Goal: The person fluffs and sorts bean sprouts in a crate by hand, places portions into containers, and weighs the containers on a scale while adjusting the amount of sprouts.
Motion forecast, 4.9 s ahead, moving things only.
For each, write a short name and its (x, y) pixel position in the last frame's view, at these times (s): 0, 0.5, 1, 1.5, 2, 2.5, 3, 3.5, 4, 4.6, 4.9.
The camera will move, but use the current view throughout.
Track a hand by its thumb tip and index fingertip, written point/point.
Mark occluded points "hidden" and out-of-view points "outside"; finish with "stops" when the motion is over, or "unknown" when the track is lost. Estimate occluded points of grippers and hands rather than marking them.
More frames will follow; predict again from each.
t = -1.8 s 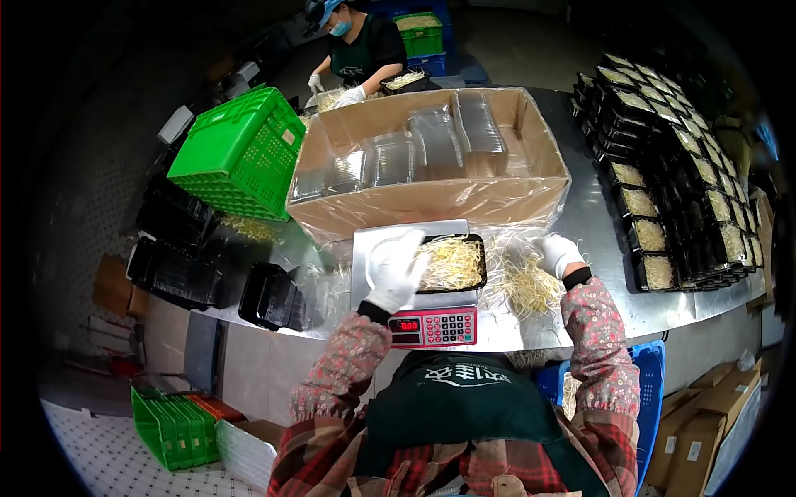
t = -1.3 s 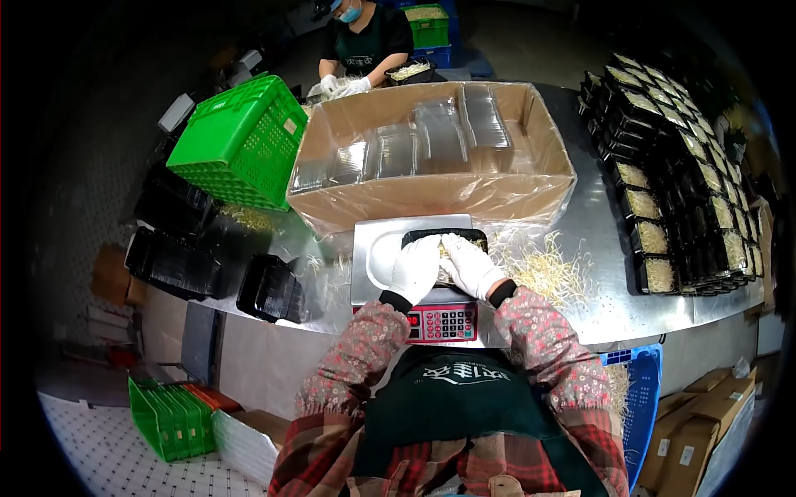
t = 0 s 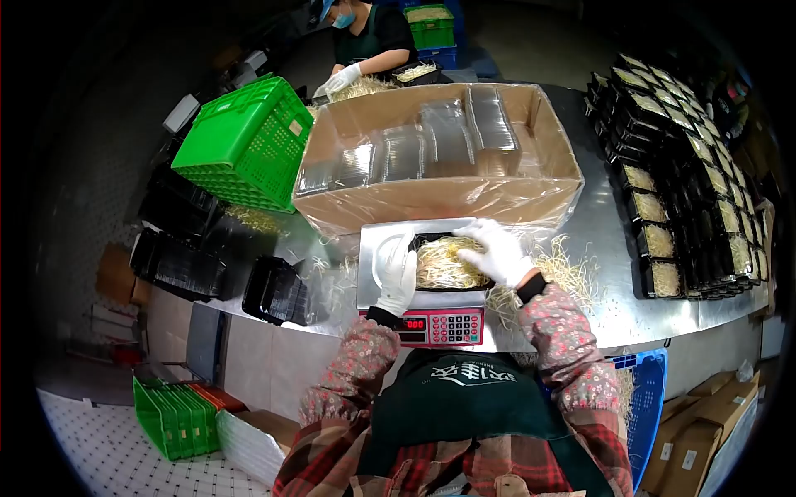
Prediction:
clear plastic lid: hidden hidden hidden hidden hidden (524, 183) (444, 248) (454, 257) (452, 261) (452, 259) (447, 253)
left hand: (411, 254)/(409, 234) (440, 256)/(442, 234) (466, 260)/(465, 240) (365, 253)/(359, 235) (372, 260)/(370, 252) (438, 250)/(437, 245) (381, 220)/(400, 211) (416, 258)/(417, 252) (413, 245)/(415, 241) (420, 289)/(415, 286) (414, 278)/(414, 282)
right hand: (462, 253)/(461, 237) (482, 245)/(479, 239) (461, 247)/(463, 228) (521, 174)/(523, 172) (546, 180)/(544, 176) (568, 184)/(571, 179) (491, 281)/(481, 271) (491, 246)/(491, 233) (479, 234)/(479, 237) (491, 276)/(498, 276) (487, 264)/(492, 268)

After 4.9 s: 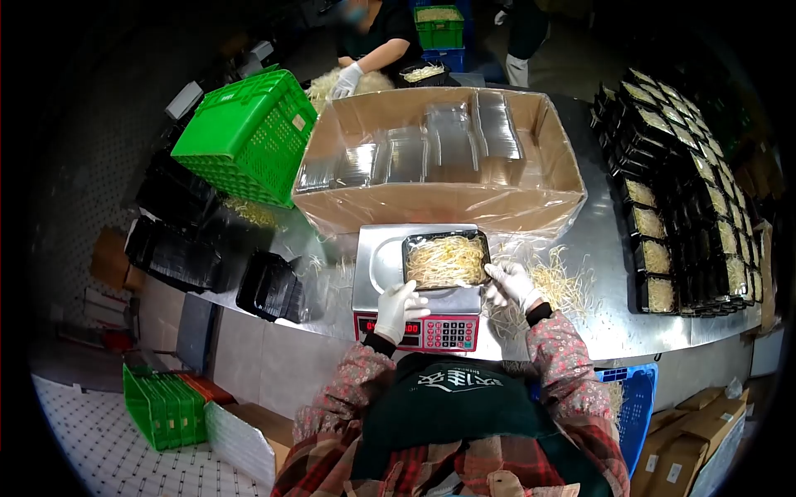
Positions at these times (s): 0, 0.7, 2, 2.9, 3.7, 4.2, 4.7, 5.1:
black tray of bean sprouts: (445, 260) (458, 271) (649, 185) stops
clear plastic lid: (445, 258) (457, 270) (651, 183) stops
black plastic tray: hidden hidden hidden (259, 267) (572, 300) stops
left hand: (412, 282)/(411, 287) (444, 283)/(448, 301) (542, 311)/(547, 283) (267, 272)/(262, 279) (580, 366)/(603, 351) (547, 434)/(581, 437) (593, 412)/(617, 407) (556, 419)/(575, 422)
right hand: (485, 272)/(490, 276) (485, 258)/(481, 256) (612, 250)/(614, 242) (566, 342)/(580, 332) (564, 484)/(570, 482) (542, 460)/(580, 444) (588, 451)/(613, 433) (557, 451)/(577, 439)

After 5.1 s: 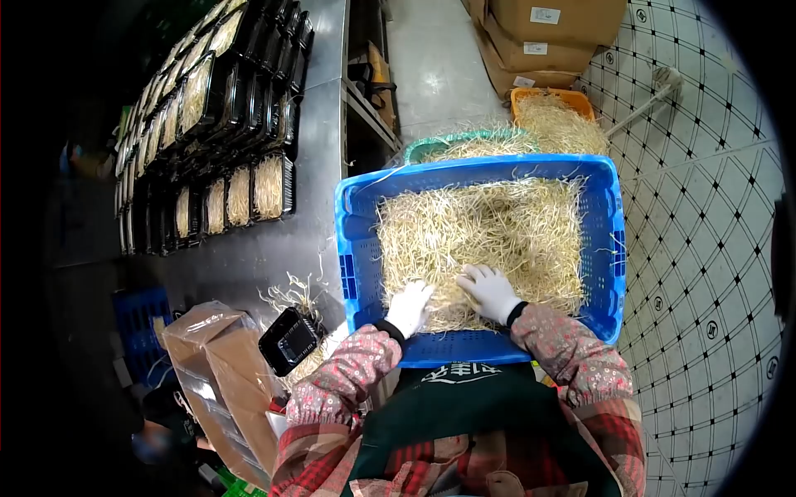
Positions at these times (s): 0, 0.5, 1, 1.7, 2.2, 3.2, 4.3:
black plastic tray: (290, 342) (290, 342) (290, 342) (290, 342) (290, 342) (290, 342) (285, 397)
handful of bean sprouts: hidden hidden hidden hidden (435, 297) (458, 278) (339, 361)
left hand: (428, 311)/(434, 281) (415, 310)/(415, 281) (410, 316)/(419, 299) (437, 294)/(466, 259) (434, 307)/(430, 280) (264, 358)/(260, 367) (302, 407)/(268, 409)
right hand: (473, 301)/(456, 275) (520, 283)/(507, 250) (547, 260)/(550, 245) (479, 318)/(472, 257) (516, 249)/(507, 238) (443, 301)/(444, 250) (359, 363)/(354, 343)

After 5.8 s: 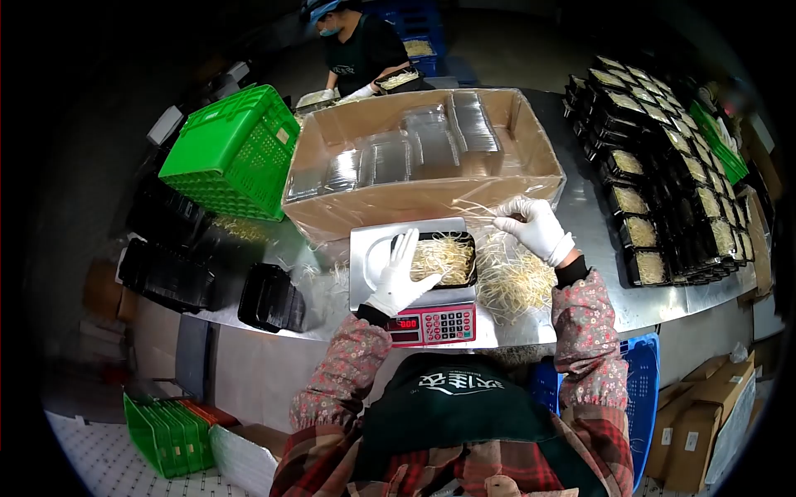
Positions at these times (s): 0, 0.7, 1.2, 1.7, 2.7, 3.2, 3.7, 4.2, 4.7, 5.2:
loose clump of bean sprouts: (520, 282) (520, 282) (520, 282) (536, 270) (547, 269) (551, 279) (534, 278) (543, 270) (536, 269) (549, 253)
left hand: (434, 278)/(416, 234) (434, 256)/(433, 244) (517, 313)/(530, 265) (511, 281)/(509, 278) (532, 283)/(535, 264) (525, 287)/(538, 277) (514, 305)/(519, 292) (481, 336)/(486, 324) (451, 340)/(455, 326) (454, 335)/(457, 321)
right hand: (496, 220)/(495, 214) (431, 249)/(435, 249) (543, 285)/(574, 253) (549, 279)/(551, 274) (551, 292)/(556, 275) (569, 264)/(568, 260) (529, 307)/(549, 263) (556, 273)/(576, 250) (539, 267)/(562, 250) (554, 263)/(562, 249)

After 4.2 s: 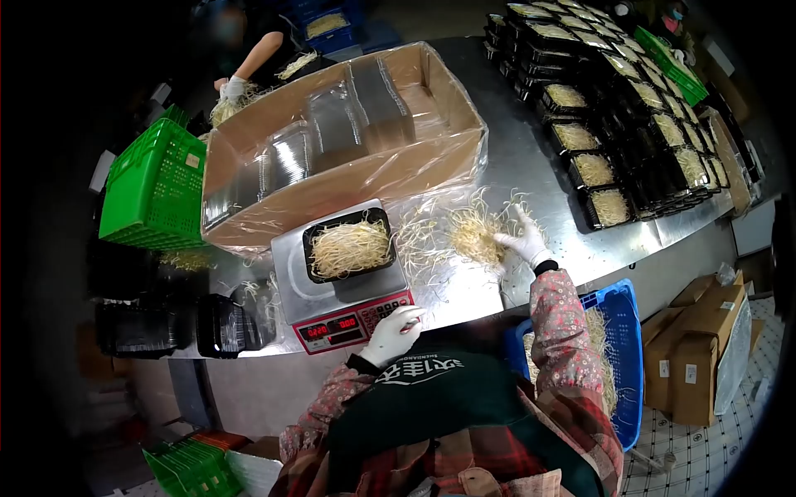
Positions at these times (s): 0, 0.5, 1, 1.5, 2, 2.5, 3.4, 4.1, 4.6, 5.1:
loose clump of bean sprouts: (480, 236) (474, 235) (483, 216) (429, 248) (429, 245) (499, 245) (494, 248) (480, 245) (482, 241) (466, 238)
left hand: (419, 325)/(423, 311) (387, 336)/(389, 320) (387, 332)/(388, 316) (422, 320)/(427, 299) (407, 321)/(407, 300) (471, 298)/(467, 243) (460, 259)/(477, 238) (454, 334)/(464, 319) (361, 316)/(367, 306) (302, 247)/(293, 226)
right hand: (495, 237)/(516, 205) (477, 232)/(503, 206) (491, 226)/(498, 209) (440, 265)/(436, 227) (436, 251)/(439, 235) (529, 276)/(548, 226) (507, 251)/(509, 232) (488, 254)/(494, 241) (486, 228)/(490, 230) (341, 243)/(338, 225)

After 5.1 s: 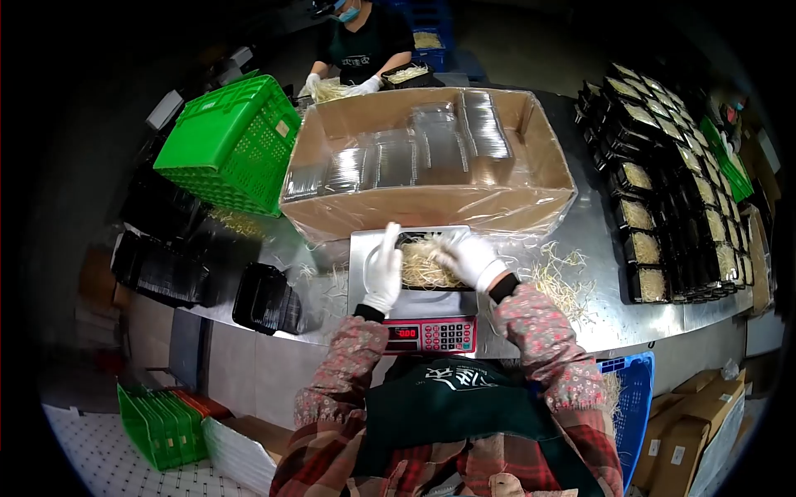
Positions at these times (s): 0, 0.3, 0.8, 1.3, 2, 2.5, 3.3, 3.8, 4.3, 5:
handful of bean sprouts: (423, 267) (436, 266) (442, 263) (449, 264) (451, 265) (444, 266) stops
loose clump of bean sprouts: (556, 286) (556, 286) (556, 286) (553, 295) (563, 287) (608, 375) (680, 477) hidden hidden hidden
left hand: (399, 249)/(395, 227) (418, 264)/(421, 241) (450, 275)/(453, 247) (453, 273)/(452, 240) (447, 264)/(453, 240) (530, 353)/(540, 353) (585, 430)/(594, 421) (580, 438)/(591, 422) (570, 465)/(561, 458) (584, 445)/(572, 454)
right hand: (440, 257)/(438, 239) (457, 268)/(448, 238) (457, 273)/(463, 236) (555, 268)/(559, 269) (556, 286)/(557, 279) (609, 369)/(608, 359) (679, 471)/(682, 474) (609, 470)/(612, 470) (599, 466)/(595, 472) (574, 469)/(595, 471)

